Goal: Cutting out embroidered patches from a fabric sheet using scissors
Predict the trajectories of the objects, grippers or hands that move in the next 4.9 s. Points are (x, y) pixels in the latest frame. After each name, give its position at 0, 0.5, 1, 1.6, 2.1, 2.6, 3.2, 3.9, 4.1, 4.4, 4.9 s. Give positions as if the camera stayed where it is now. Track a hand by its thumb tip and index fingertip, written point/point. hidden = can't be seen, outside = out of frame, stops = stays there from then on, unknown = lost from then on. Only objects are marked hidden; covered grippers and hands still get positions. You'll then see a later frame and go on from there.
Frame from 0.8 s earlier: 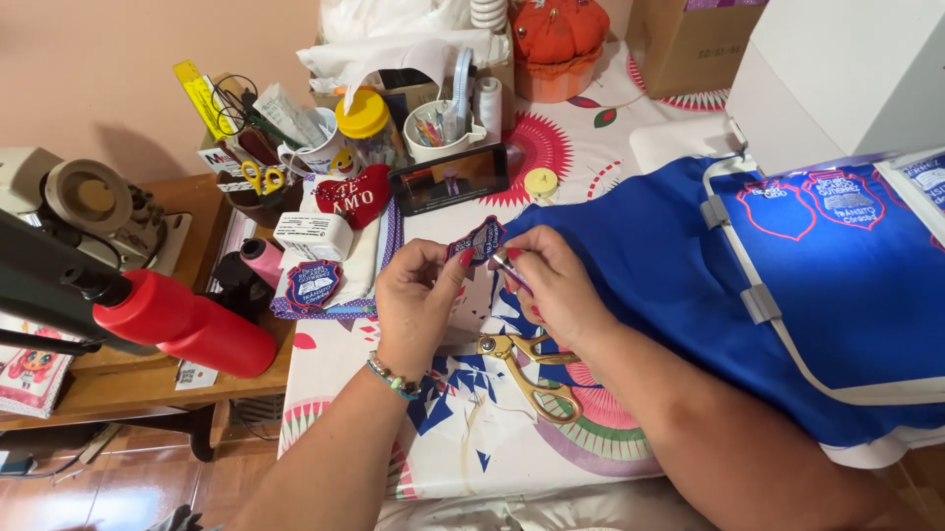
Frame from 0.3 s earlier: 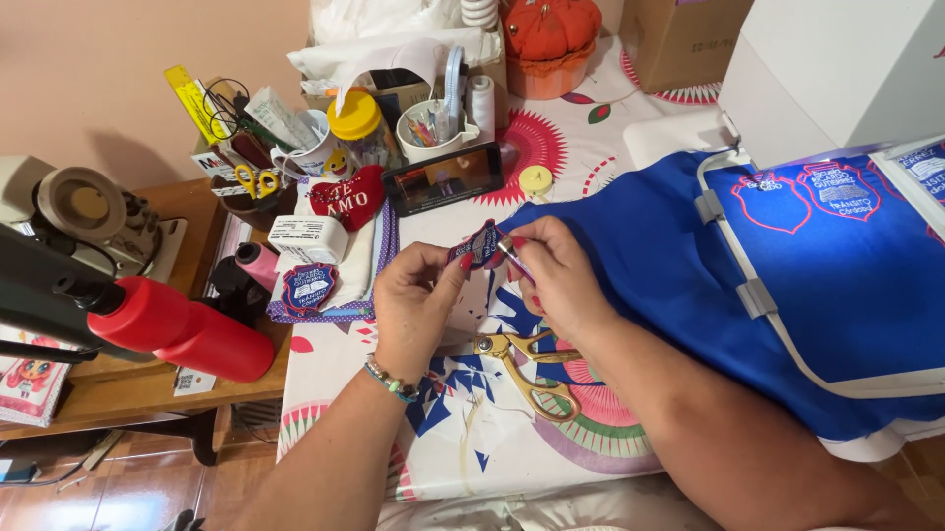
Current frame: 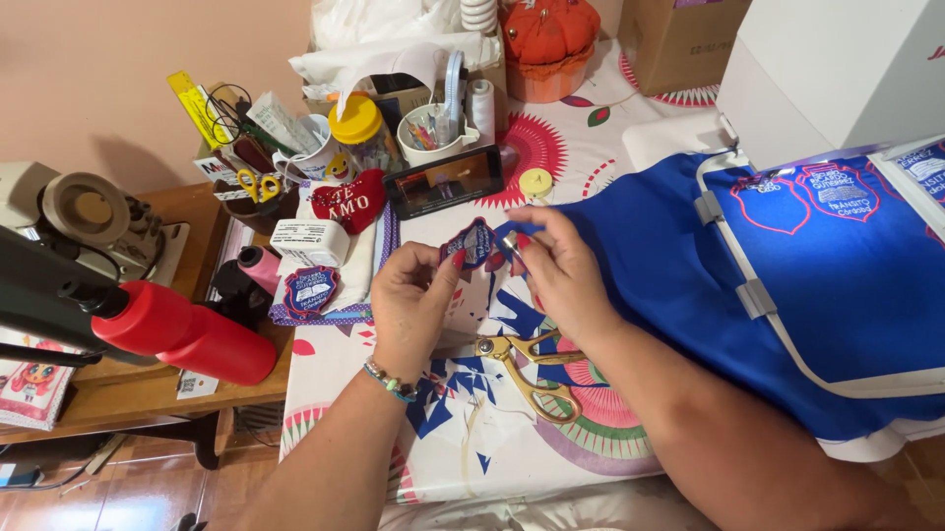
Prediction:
blue embroidered shield patch: (468, 245) (473, 247) (481, 253) (477, 264) (471, 292) (489, 288) (496, 284) (502, 308) (483, 307) (499, 294) (303, 267)
small purple lighter: (518, 252) (510, 265) (515, 256) (520, 313) (520, 313) (520, 313) hidden hidden hidden hidden hidden
left hand: (457, 258)/(451, 266) (466, 261)/(460, 270) (473, 263)/(465, 273) (459, 257)/(458, 266) (468, 270)/(468, 286) (476, 276)/(469, 295) (508, 312)/(486, 329) (511, 340)/(505, 355) (509, 337)/(503, 329) (501, 318)/(488, 335) (314, 275)/(281, 262)
right hand: (525, 242)/(514, 219) (515, 247)/(505, 244) (520, 239)/(511, 237) (502, 243)/(494, 250) (464, 314)/(487, 319) (505, 247)/(503, 269) (521, 247)/(520, 282) (480, 301)/(492, 291) (465, 271)/(472, 290) (489, 256)/(512, 283) (485, 281)/(504, 291)

